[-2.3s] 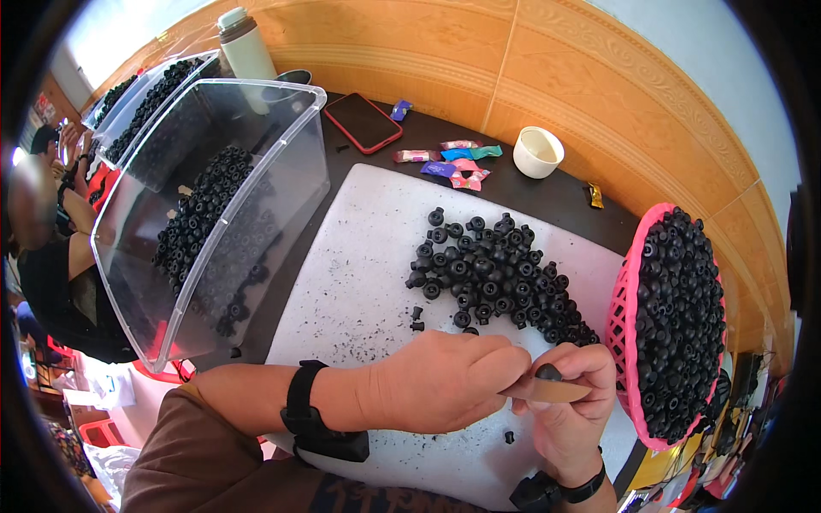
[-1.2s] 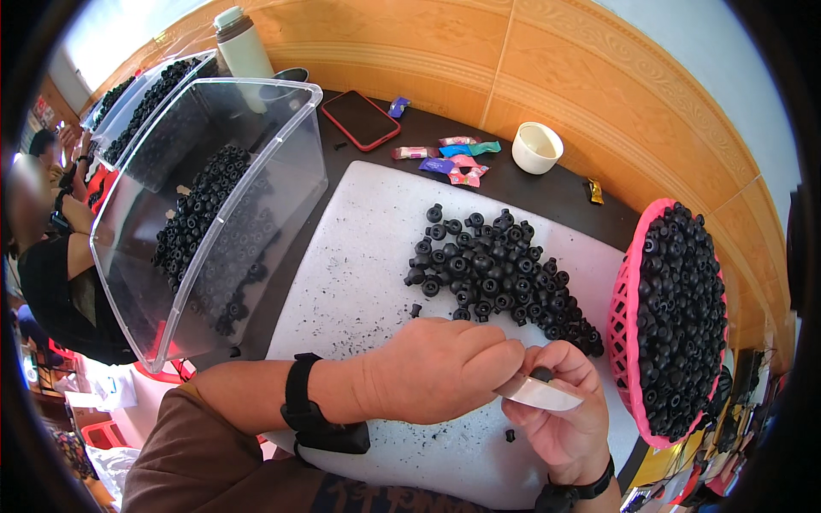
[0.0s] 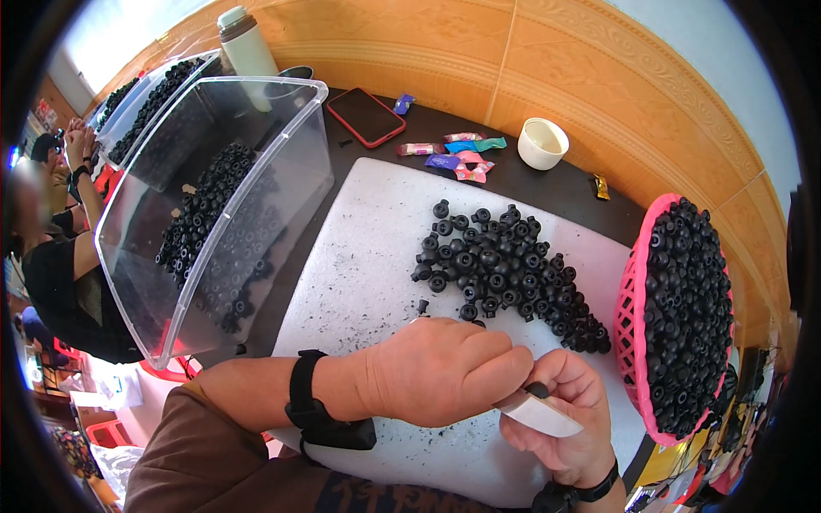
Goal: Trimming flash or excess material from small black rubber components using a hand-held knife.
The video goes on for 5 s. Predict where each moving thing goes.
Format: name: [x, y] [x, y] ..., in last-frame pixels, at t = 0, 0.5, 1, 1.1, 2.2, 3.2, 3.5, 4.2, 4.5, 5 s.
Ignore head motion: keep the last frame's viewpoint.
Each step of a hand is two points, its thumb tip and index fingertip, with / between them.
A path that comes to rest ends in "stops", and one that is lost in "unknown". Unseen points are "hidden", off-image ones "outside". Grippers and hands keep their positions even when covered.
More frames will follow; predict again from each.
small knife with pale handle: [517, 405] [516, 409] [499, 335] [502, 339] [516, 342] [511, 360] [525, 396] [528, 401] [529, 399] [524, 337]
small black rubber component: [536, 391] [536, 395] [545, 397] [564, 373] [496, 475] [538, 379] [542, 382] [543, 385] [543, 384] [491, 459]
left hand: [493, 392]/[515, 355] [496, 397]/[520, 359] [492, 345]/[508, 315] [493, 344]/[508, 313] [492, 350]/[505, 329] [521, 380]/[516, 377] [507, 392]/[511, 371] [506, 392]/[509, 366] [505, 388]/[507, 363] [496, 343]/[496, 325]
right hand: [546, 391]/[536, 387] [544, 399]/[532, 393] [536, 420]/[524, 402] [557, 391]/[542, 378] [503, 458]/[503, 435] [532, 397]/[544, 368] [541, 397]/[545, 370] [540, 399]/[547, 375] [535, 402]/[545, 379] [491, 452]/[515, 428]

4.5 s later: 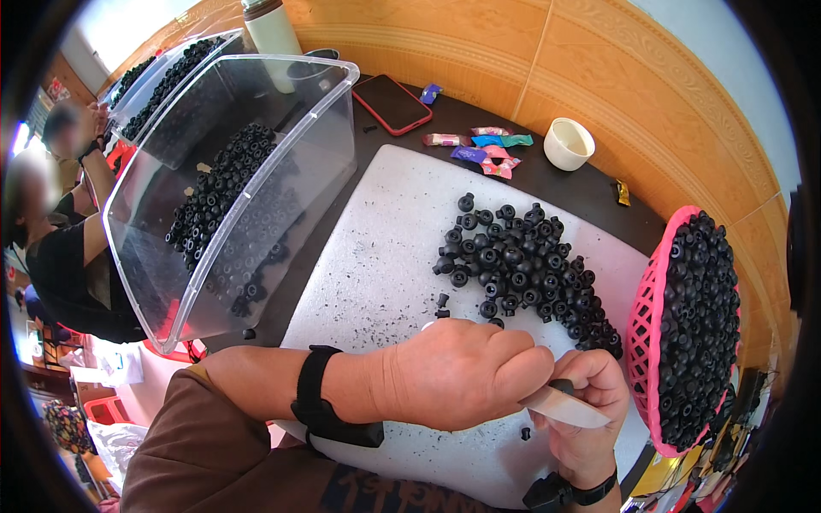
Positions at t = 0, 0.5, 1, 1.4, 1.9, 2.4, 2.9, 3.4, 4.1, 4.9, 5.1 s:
small knife with pale handle: [545, 401] [544, 338] [538, 334] [548, 356] [556, 318] [508, 255] [467, 208] [474, 222] [522, 318] [527, 353] [540, 378]
small black rubber component: [561, 387] [505, 460] [552, 395] [550, 394] [571, 361] hidden hidden hidden hidden hidden hidden
small black rubber component: hidden hidden hidden hidden hidden hidden hidden [551, 324] [548, 364] [556, 371] [566, 370]
left hand: [521, 389]/[527, 363] [516, 343]/[518, 325] [538, 362]/[525, 370] [538, 385]/[536, 390] [546, 355]/[550, 366] [544, 316]/[540, 319] [493, 230]/[482, 232] [497, 245]/[495, 250] [528, 352]/[540, 342] [517, 361]/[538, 353] [521, 370]/[536, 355]
right hand: [552, 405]/[563, 382] [506, 453]/[530, 430] [543, 413]/[556, 388] [542, 410]/[555, 385] [555, 386]/[573, 353] [106, 297]/[203, 103] [546, 322]/[555, 298] [556, 331]/[561, 314] [556, 377]/[558, 346] [559, 390]/[557, 361] [571, 392]/[567, 353]

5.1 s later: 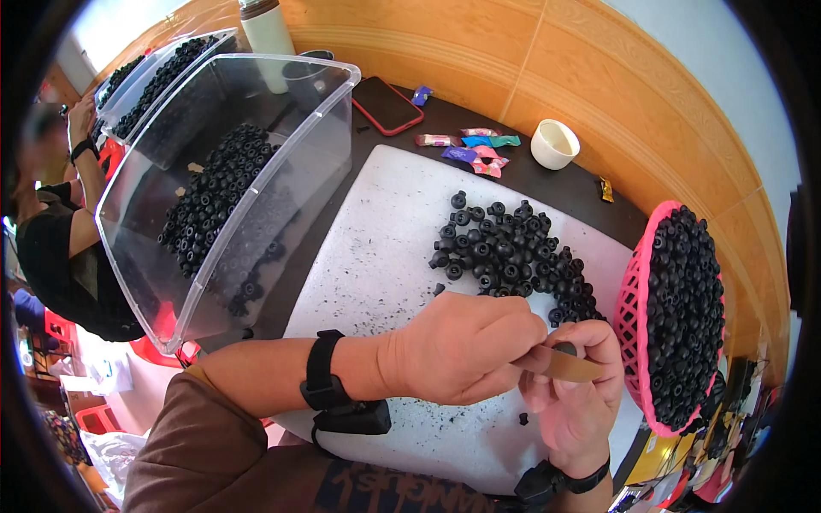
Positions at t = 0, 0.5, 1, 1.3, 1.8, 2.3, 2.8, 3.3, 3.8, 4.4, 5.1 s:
small knife with pale handle: [539, 360] [544, 370] [547, 367] [539, 300] [538, 308] [544, 339] [542, 379] [542, 379] [548, 316] [515, 270] [475, 220]
small black rubber component: [563, 351] [564, 360] [568, 375] [571, 384] [566, 372] [558, 368] [559, 365] [560, 365] [548, 393] hidden hidden
left hand: [520, 354]/[535, 339] [528, 364]/[532, 344] [527, 351]/[531, 327] [527, 312]/[528, 303] [539, 334]/[520, 342] [542, 359]/[537, 364] [522, 374]/[527, 354] [526, 374]/[528, 353] [532, 336]/[519, 324] [549, 312]/[548, 320] [495, 242]/[495, 249]
right hand: [570, 371]/[563, 336] [549, 388]/[572, 349] [549, 393]/[568, 362] [567, 397]/[573, 376] [563, 386]/[572, 362] [551, 384]/[569, 356] [552, 381]/[567, 355] [554, 378]/[567, 357] [539, 404]/[556, 379] [133, 326]/[209, 132] [508, 310]/[508, 290]

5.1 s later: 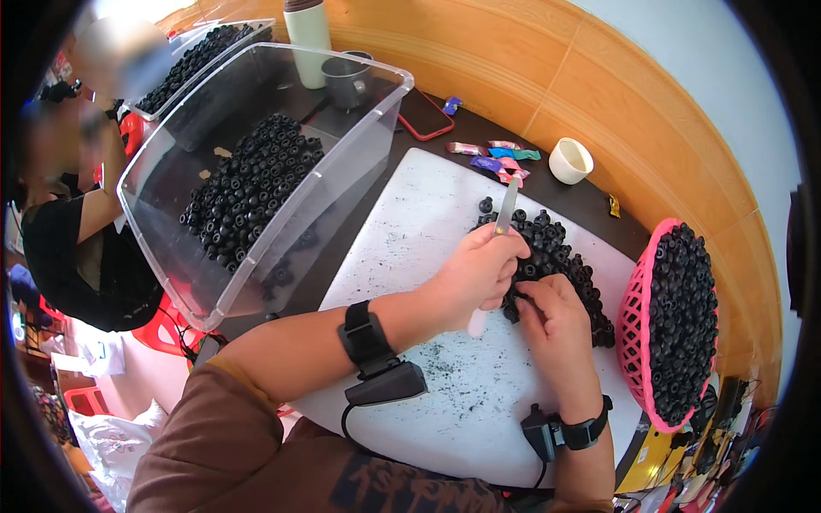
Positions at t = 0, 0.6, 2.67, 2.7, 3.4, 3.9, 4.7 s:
small knife with pale handle: [503, 223] [513, 232] [554, 356] [554, 356] [553, 296] [557, 289] [555, 333]
small black rubber component: hidden [535, 298] [578, 345] [578, 345] [515, 434] [574, 343] [575, 345]
left hand: [519, 245]/[519, 251] [529, 255]/[530, 262] [545, 352]/[560, 324] [546, 352]/[560, 325] [540, 314]/[546, 297] [553, 309]/[545, 313] [550, 342]/[551, 327]
right hand: [526, 307]/[526, 289] [533, 313]/[537, 292] [588, 344]/[577, 334] [588, 347]/[577, 336] [530, 413]/[546, 387] [575, 355]/[578, 337] [574, 354]/[577, 332]

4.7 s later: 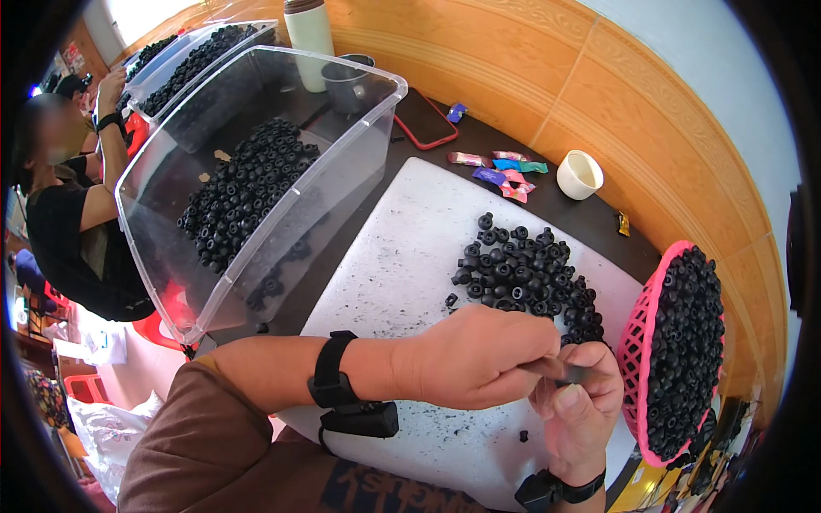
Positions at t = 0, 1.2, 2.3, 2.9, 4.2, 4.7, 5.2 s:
small knife with pale handle: [545, 368] [545, 315] [546, 362] [550, 299] [505, 234] [554, 337] [549, 345]
small black rubber component: [566, 382] [555, 403] [566, 378] [535, 348] hidden hidden hidden
small black rubber component: hidden hidden hidden hidden [514, 335] [569, 358] [563, 363]
left hand: [540, 377]/[542, 362] [523, 327]/[536, 313] [552, 378]/[541, 380] [558, 315]/[554, 330] [525, 250]/[518, 268] [551, 350]/[537, 360] [549, 358]/[548, 362]
right hand: [563, 393]/[571, 368] [543, 423]/[548, 402] [558, 395]/[568, 369] [536, 362]/[548, 344] [509, 346]/[519, 332] [562, 371]/[577, 341] [567, 375]/[574, 342]

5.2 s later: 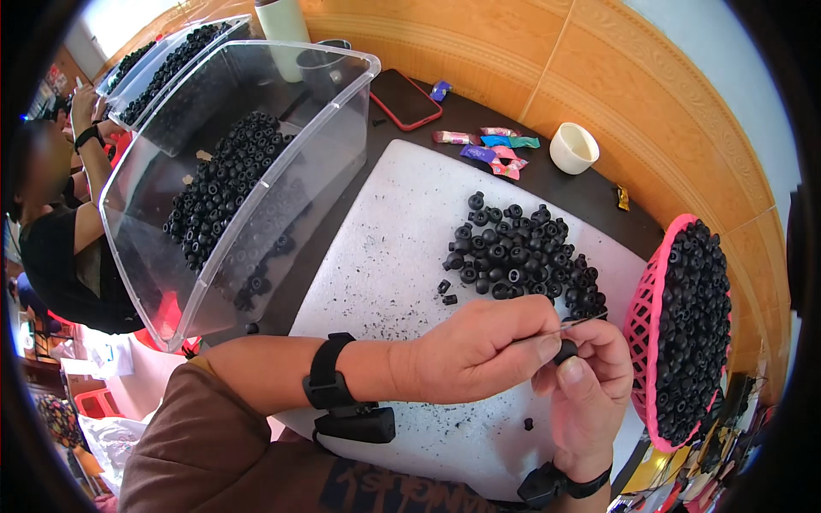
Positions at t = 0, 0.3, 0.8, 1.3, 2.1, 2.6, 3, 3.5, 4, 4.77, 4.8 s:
small knife with pale handle: [549, 332] [541, 339] [547, 378] [548, 377] [553, 321] [538, 296] [533, 333] [545, 343] [547, 379] stops
small black rubber component: [564, 351] [562, 359] [573, 365] [575, 368] [525, 439] [567, 374] [566, 368] [563, 367] [571, 373] stops
left hand: [549, 347]/[549, 351] [544, 348]/[546, 353] [539, 373]/[541, 351] [540, 376]/[541, 349] [525, 334]/[529, 313] [542, 316]/[532, 322] [552, 359]/[540, 359] [545, 361]/[543, 360] [535, 375]/[535, 352] [537, 378]/[542, 351] [537, 379]/[542, 350]
right hand: [569, 365]/[576, 328] [551, 373]/[567, 348] [563, 375]/[580, 355] [566, 382]/[577, 356] [518, 427]/[543, 410] [571, 386]/[572, 365] [568, 380]/[574, 358] [561, 380]/[572, 360] [575, 385]/[572, 366] [570, 386]/[574, 365] [569, 389]/[573, 367]

